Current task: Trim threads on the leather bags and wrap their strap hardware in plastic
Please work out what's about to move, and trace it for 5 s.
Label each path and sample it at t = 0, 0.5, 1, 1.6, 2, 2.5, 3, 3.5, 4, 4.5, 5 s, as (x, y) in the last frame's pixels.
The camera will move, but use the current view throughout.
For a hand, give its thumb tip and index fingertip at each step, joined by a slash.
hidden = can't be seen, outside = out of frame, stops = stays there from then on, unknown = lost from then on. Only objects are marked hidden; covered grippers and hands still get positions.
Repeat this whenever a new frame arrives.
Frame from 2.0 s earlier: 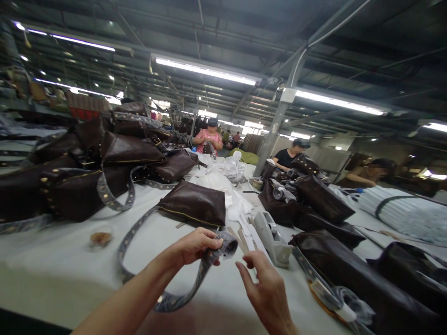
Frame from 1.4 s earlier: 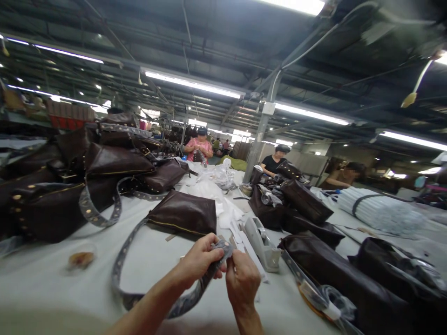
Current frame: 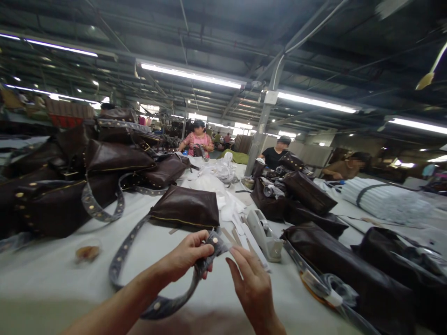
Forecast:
left hand: (218, 248)/(212, 248) (220, 254)/(217, 249) (223, 267)/(227, 254) (233, 265)/(230, 268) (237, 271)/(234, 261) (231, 268)/(223, 268) (231, 257)/(225, 263) (231, 275)/(227, 265) (225, 277)/(223, 273) (226, 267)/(223, 262) (224, 268)/(225, 263)
right hand: (233, 262)/(229, 253) (222, 247)/(221, 252) (223, 257)/(223, 253) (234, 260)/(226, 245) unknown

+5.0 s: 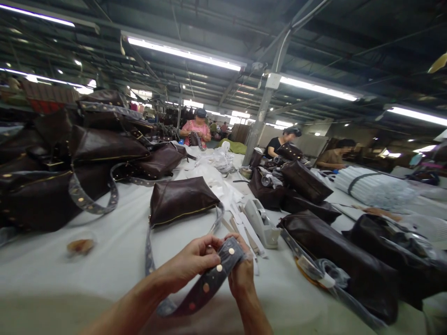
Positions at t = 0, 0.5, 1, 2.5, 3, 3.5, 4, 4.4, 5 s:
dark brown leather bag with studded strap: (182, 201) (179, 204) (177, 204) (178, 203) (177, 205) (176, 204) stops
left hand: (224, 261)/(224, 255) (227, 251)/(223, 246) (223, 266)/(224, 264) (222, 285)/(224, 266) (218, 261)/(217, 268) (214, 274)/(221, 264) (211, 256)/(216, 248) (215, 252)/(214, 252) (206, 255)/(210, 257)
right hand: (226, 242)/(225, 246) (231, 237)/(230, 245) (224, 242)/(216, 243) (228, 261)/(220, 253) (219, 252)/(215, 243) (218, 253)/(218, 245) (214, 237)/(212, 232) (213, 243)/(210, 230) (211, 235)/(214, 228)

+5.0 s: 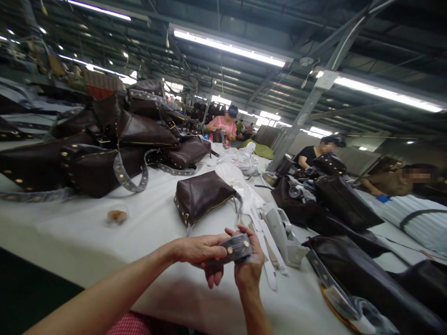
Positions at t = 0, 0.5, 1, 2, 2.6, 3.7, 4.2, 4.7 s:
dark brown leather bag with studded strap: (203, 196) (201, 196) (201, 198) (201, 196) (201, 198) (202, 191) (202, 196) (203, 217)
left hand: (234, 254)/(233, 256) (232, 249)/(225, 252) (223, 235)/(227, 237) (234, 235)/(226, 239) (223, 251)/(221, 246) (183, 218)/(190, 223) (197, 206)/(193, 209) (204, 215)/(208, 214)
right hand: (237, 235)/(239, 228) (234, 246)/(226, 230) (225, 236)/(226, 226) (237, 236)/(227, 222) (223, 243)/(229, 233) (238, 203)/(240, 208) (230, 205)/(232, 207) (227, 203)/(228, 208)

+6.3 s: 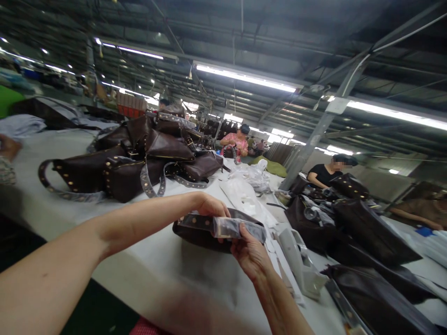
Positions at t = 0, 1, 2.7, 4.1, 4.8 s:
tan paper strip: hidden hidden (266, 274) (278, 271) (251, 259)
left hand: (228, 230)/(232, 234) (238, 225)/(234, 228) (241, 217)/(236, 221) stops
right hand: (237, 220)/(239, 229) (254, 230)/(247, 237) (268, 280)/(261, 268) (272, 276)/(270, 277) (251, 250)/(245, 264)

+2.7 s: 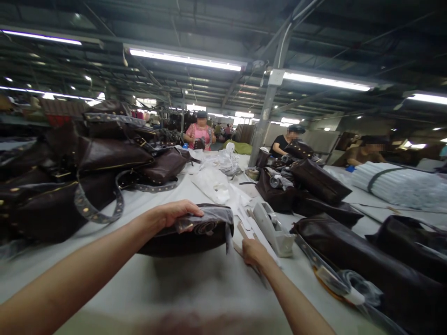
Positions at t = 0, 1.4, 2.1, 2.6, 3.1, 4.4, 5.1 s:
tan paper strip: (246, 256) (250, 256) (220, 257) (215, 258) (216, 255) (203, 243) (205, 241)
right hand: (248, 261)/(241, 252) (245, 264)/(245, 264) (216, 250)/(217, 263) (211, 247)/(214, 254) (213, 249)/(216, 260) (201, 218)/(201, 223) (197, 218)/(201, 225)

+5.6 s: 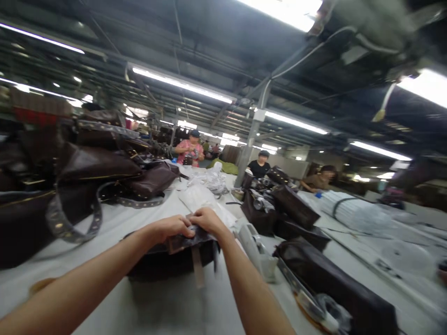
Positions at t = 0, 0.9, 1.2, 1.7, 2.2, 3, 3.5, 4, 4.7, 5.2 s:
dark brown leather bag with studded strap: (173, 258) (181, 254) stops
tan paper strip: (197, 261) (206, 255) (208, 235) (202, 225) (203, 256) (206, 234) (201, 231) stops
right hand: (200, 217)/(203, 222) (210, 253)/(201, 253) (210, 237)/(202, 236) (202, 215)/(201, 222) (202, 217)/(201, 221) (210, 237)/(206, 239) (204, 237)/(201, 240) (198, 235)/(194, 229) (197, 234)/(195, 233) (198, 228)/(200, 233)

